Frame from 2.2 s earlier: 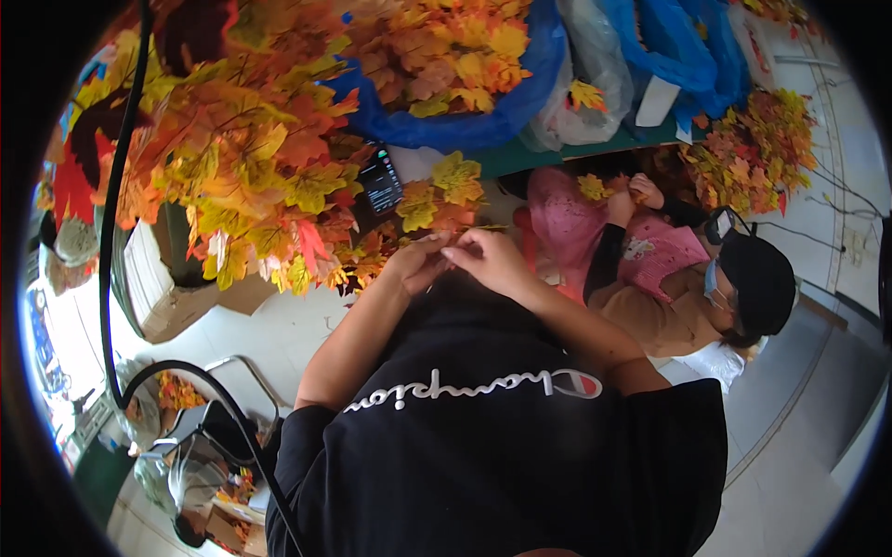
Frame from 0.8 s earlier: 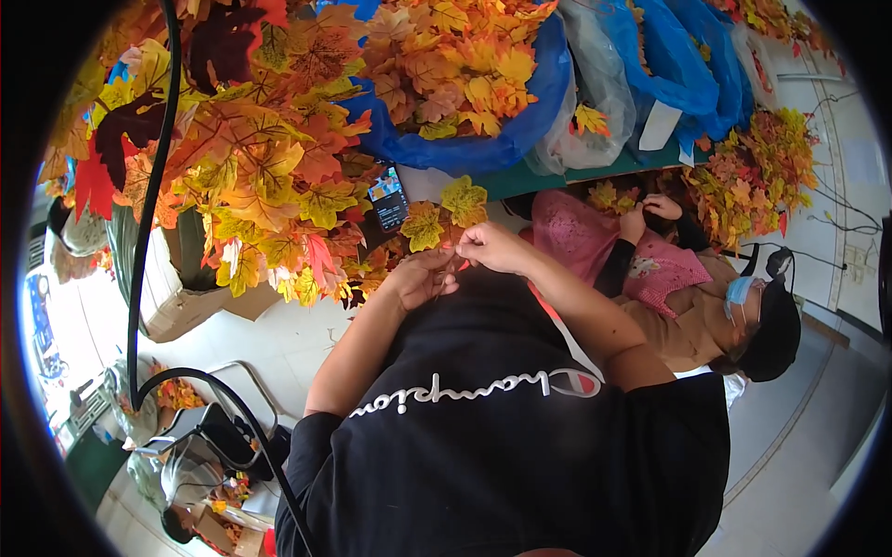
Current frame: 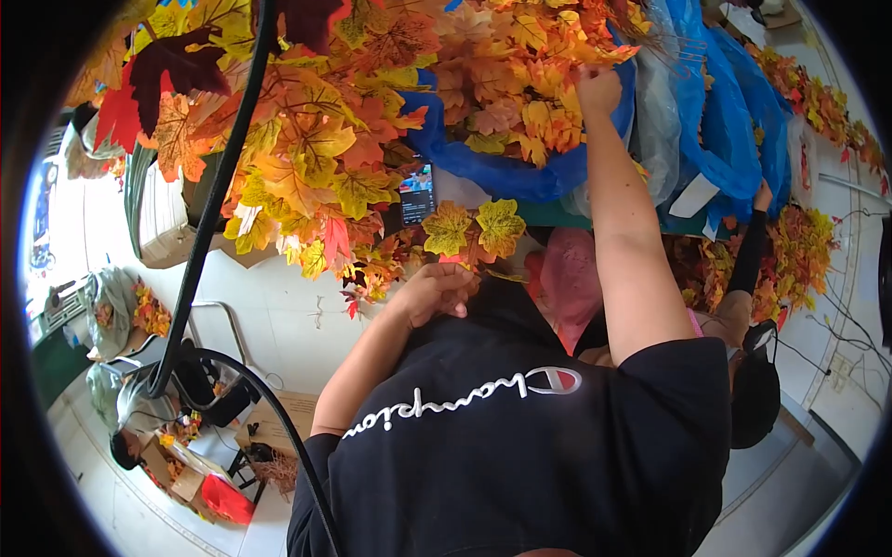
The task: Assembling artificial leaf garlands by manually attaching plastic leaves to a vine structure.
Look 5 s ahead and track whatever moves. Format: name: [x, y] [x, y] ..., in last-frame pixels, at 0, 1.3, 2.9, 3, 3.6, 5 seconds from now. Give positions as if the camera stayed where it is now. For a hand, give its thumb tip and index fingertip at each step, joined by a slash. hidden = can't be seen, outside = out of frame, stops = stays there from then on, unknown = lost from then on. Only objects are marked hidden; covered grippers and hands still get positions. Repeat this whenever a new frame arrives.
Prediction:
small orange-yellow leaf: [578, 86] [480, 299] [483, 297] [483, 298] [489, 307] hidden
left hand: [467, 274]/[470, 283] [467, 262]/[475, 264] [478, 268]/[485, 272] [480, 269]/[487, 273] [487, 286]/[492, 279] [468, 278]/[470, 291]
right hand: [586, 68]/[590, 72] [478, 279]/[490, 267] [489, 278]/[503, 265] [488, 279]/[503, 264] [489, 288]/[498, 266] [475, 270]/[483, 278]

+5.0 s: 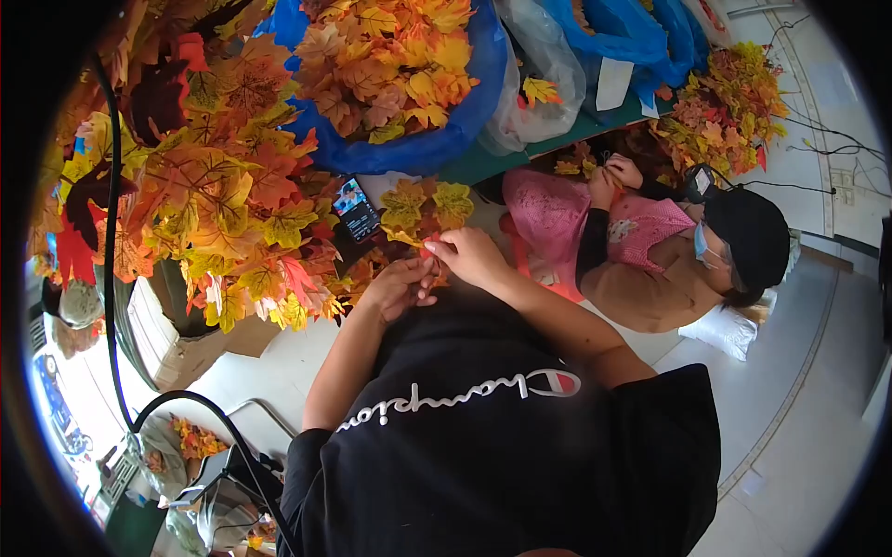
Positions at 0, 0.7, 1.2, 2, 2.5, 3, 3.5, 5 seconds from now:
right hand: [430, 248]/[444, 252] [425, 234]/[429, 251] [426, 259]/[435, 259] [412, 155]/[425, 159] [352, 74]/[360, 71] [346, 49]/[356, 50] [345, 35]/[355, 36] [365, 37]/[366, 28]

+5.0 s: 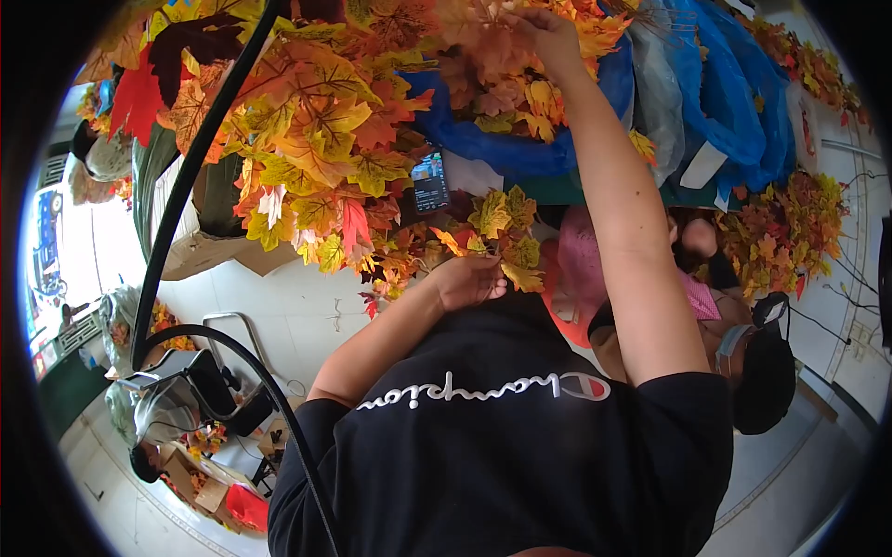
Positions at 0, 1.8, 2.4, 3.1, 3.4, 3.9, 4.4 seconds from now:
vine sprig with yellow-green leaves: [503, 230] [501, 222] [501, 213] [498, 214] [500, 210] stops
orange maple leaf cluster: [485, 35] [507, 90] [512, 279] [513, 284] [526, 277] [530, 280] [533, 280]
left hand: [494, 257]/[500, 264] [492, 247]/[498, 254] [503, 243]/[514, 249] [497, 245]/[508, 248] [498, 237]/[506, 245] stops
right hand: [511, 27]/[514, 18] [527, 113]/[520, 112] [526, 258]/[522, 252] [511, 261]/[510, 247] [527, 252]/[521, 248] stops

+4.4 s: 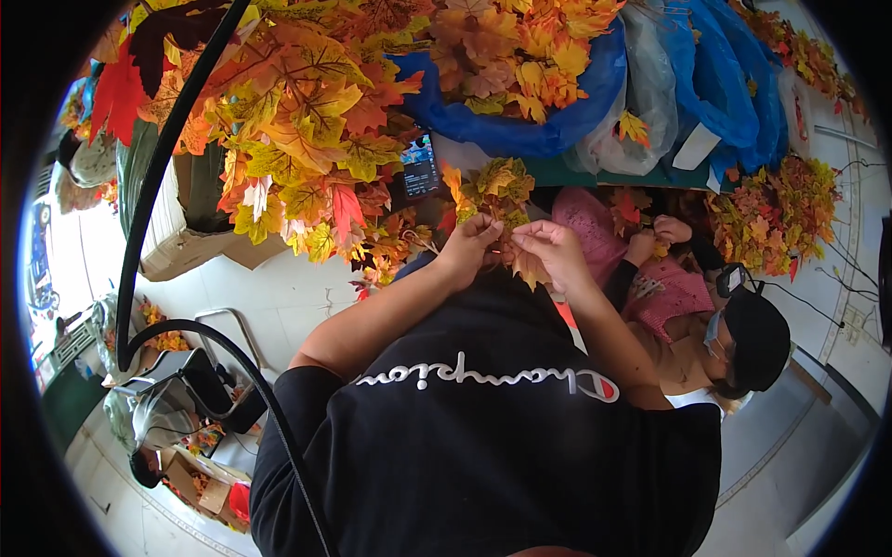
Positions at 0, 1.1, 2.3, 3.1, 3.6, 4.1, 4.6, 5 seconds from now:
vine sprig with yellow-green leaves: [499, 192] [503, 196] [498, 194] [499, 189] [512, 189] [516, 189] [520, 187] [525, 182]
orange maple leaf cluster: [528, 263] [527, 267] [494, 243] [492, 221] [507, 214] [512, 206] [499, 198] [504, 187]
yellow leaf with red tips: [633, 128] [633, 128] [633, 128] [633, 128] [633, 128] [633, 128] [617, 127] [608, 115]
left hand: [499, 221]/[503, 228] [504, 231]/[502, 234] [475, 221]/[484, 215] [475, 225]/[481, 216] [488, 229]/[502, 228] [494, 221]/[500, 229] [478, 215]/[480, 219] [485, 203]/[487, 209]
right hand: [520, 237]/[515, 232] [515, 241]/[509, 243] [515, 223]/[499, 214] [494, 231]/[503, 234] [512, 216]/[508, 218] [522, 202]/[516, 205] [624, 104]/[626, 102] [601, 134]/[607, 132]

